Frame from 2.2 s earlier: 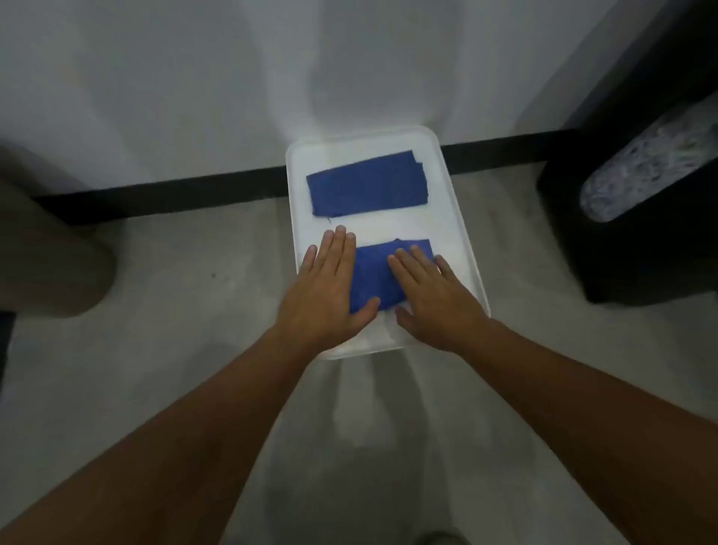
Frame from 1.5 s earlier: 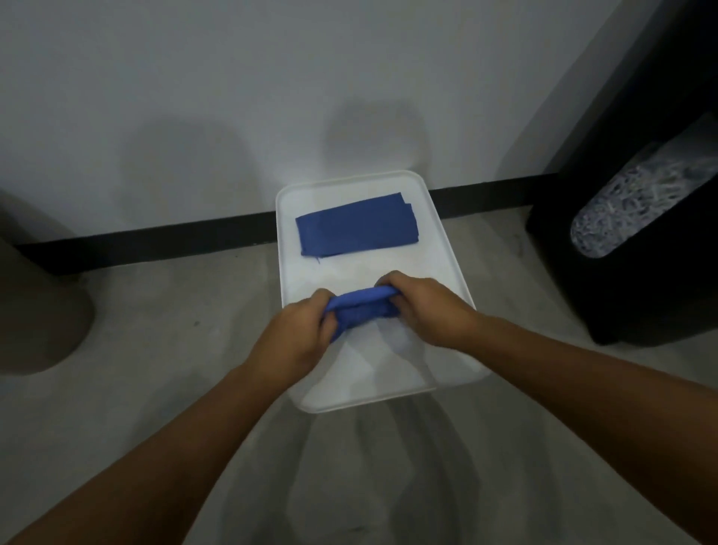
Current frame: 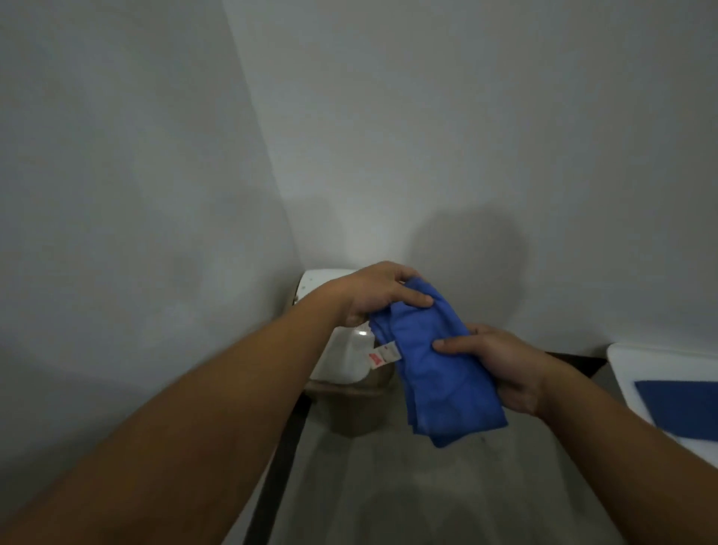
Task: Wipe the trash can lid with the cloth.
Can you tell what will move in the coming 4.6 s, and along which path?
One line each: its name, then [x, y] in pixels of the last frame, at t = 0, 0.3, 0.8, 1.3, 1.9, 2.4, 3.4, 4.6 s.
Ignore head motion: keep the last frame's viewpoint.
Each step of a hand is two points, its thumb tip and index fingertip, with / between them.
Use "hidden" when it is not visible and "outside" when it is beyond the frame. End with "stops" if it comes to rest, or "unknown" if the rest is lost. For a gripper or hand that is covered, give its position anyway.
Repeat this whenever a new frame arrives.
bright blue cloth with tag: [438, 362] [409, 316] [363, 258] [387, 314] [404, 293] [346, 332] [403, 325] [427, 352]
brown trash can with white swing lid: [346, 362] [346, 362] [341, 347] [370, 358] [384, 352] [394, 348] [369, 357] [372, 348]
left hand: [431, 304]/[432, 301] [403, 249]/[404, 254] [315, 282]/[313, 264] [340, 292]/[336, 287] [346, 292]/[334, 293] [344, 287]/[350, 276] [380, 301]/[373, 268] [384, 305]/[365, 283]
right hand: [428, 349]/[415, 345] [404, 300]/[394, 293] [378, 273]/[367, 252] [379, 335]/[370, 290] [418, 273]/[401, 246] [320, 364]/[312, 320] [410, 330]/[420, 295] [404, 369]/[396, 359]

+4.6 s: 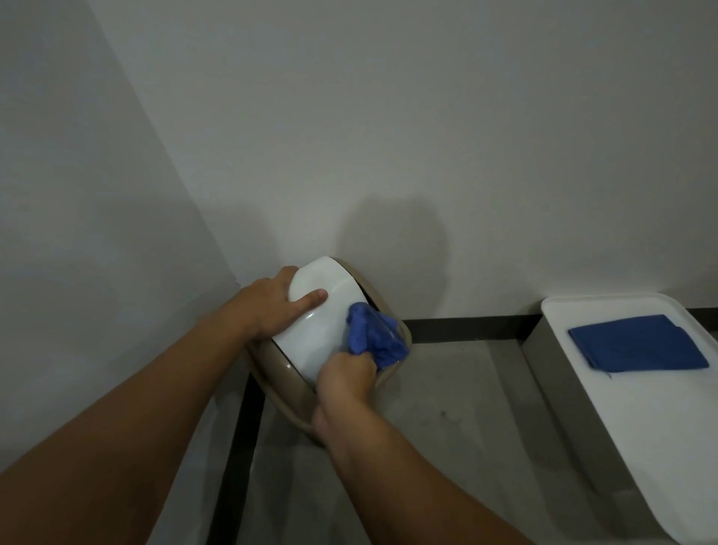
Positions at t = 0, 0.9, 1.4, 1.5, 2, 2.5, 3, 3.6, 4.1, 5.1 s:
bright blue cloth with tag: [376, 335] [353, 293] [407, 275] [420, 230] [354, 384] [408, 253] [420, 335] [415, 347] [384, 277] [321, 249]
brown trash can with white swing lid: [323, 343] [324, 361] [339, 344] [341, 341] [339, 330] [344, 336] [346, 342] [358, 339] [349, 349] [344, 349]
left hand: [323, 291]/[301, 272] [307, 273]/[311, 255] [282, 246]/[282, 255] [272, 250]/[272, 250] [309, 274]/[299, 258] [322, 267]/[309, 245] [335, 272]/[335, 250] [357, 273]/[361, 255] [319, 267]/[323, 265] [304, 271]/[306, 273]
right hand: [353, 357]/[344, 348] [350, 323]/[350, 275] [438, 250]/[414, 247] [436, 214]/[411, 210] [334, 412]/[344, 355] [420, 256]/[419, 226] [442, 330]/[432, 298] [410, 363]/[423, 334] [372, 290]/[374, 248] [319, 278]/[316, 254]

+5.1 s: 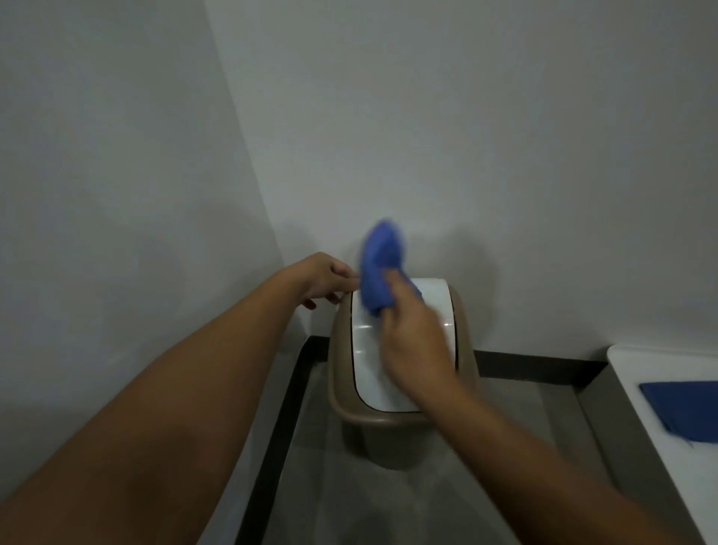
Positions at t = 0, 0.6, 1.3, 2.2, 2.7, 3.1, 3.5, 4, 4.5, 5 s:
bright blue cloth with tag: [383, 265] [369, 342] [386, 378] [370, 405] [385, 292] [348, 320] [499, 301] [420, 332] [404, 325] [403, 326]
brown trash can with white swing lid: [390, 369] [391, 358] [374, 355] [379, 359] [374, 376] [381, 374] [383, 363] [348, 365] [336, 356] [334, 354]
left hand: [359, 286]/[360, 288] [367, 271]/[356, 282] [353, 293]/[326, 317] [351, 293]/[333, 316] [303, 271]/[335, 300] [297, 274]/[323, 303] [322, 289]/[306, 284] [314, 286]/[320, 279] [306, 277]/[315, 272] [306, 276]/[315, 269]
right hand: [379, 294]/[376, 270] [400, 333]/[395, 324] [413, 363]/[396, 343] [420, 384]/[420, 353] [345, 289]/[345, 272] [332, 331]/[320, 308] [515, 280]/[502, 268] [422, 343]/[426, 316] [403, 339]/[411, 312] [402, 338]/[410, 311]

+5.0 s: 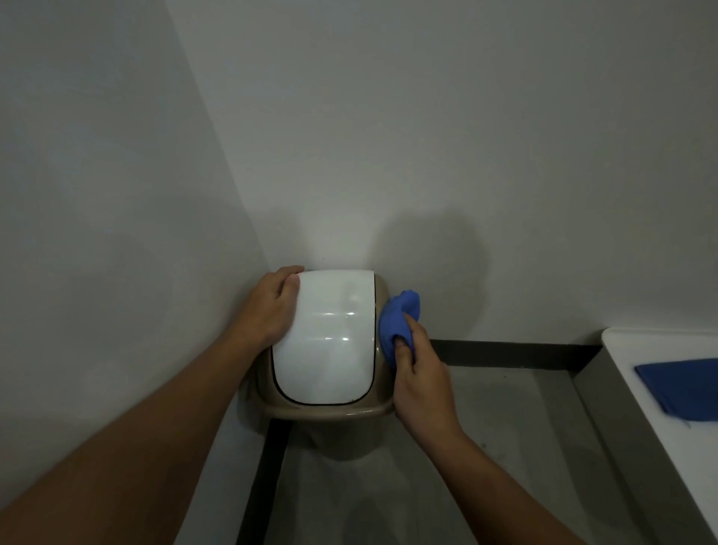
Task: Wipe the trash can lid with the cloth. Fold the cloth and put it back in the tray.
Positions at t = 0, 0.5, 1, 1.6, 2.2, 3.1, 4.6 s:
bright blue cloth with tag: [397, 324] [483, 337] outside outside outside outside outside
brown trash can with white swing lid: [326, 355] [522, 436] stops
left hand: [292, 275]/[301, 267] [495, 325]/[487, 279] [677, 398]/[691, 387] outside outside outside outside
right hand: [397, 336]/[403, 307] [483, 293]/[462, 297] outside/[705, 402] outside outside outside outside

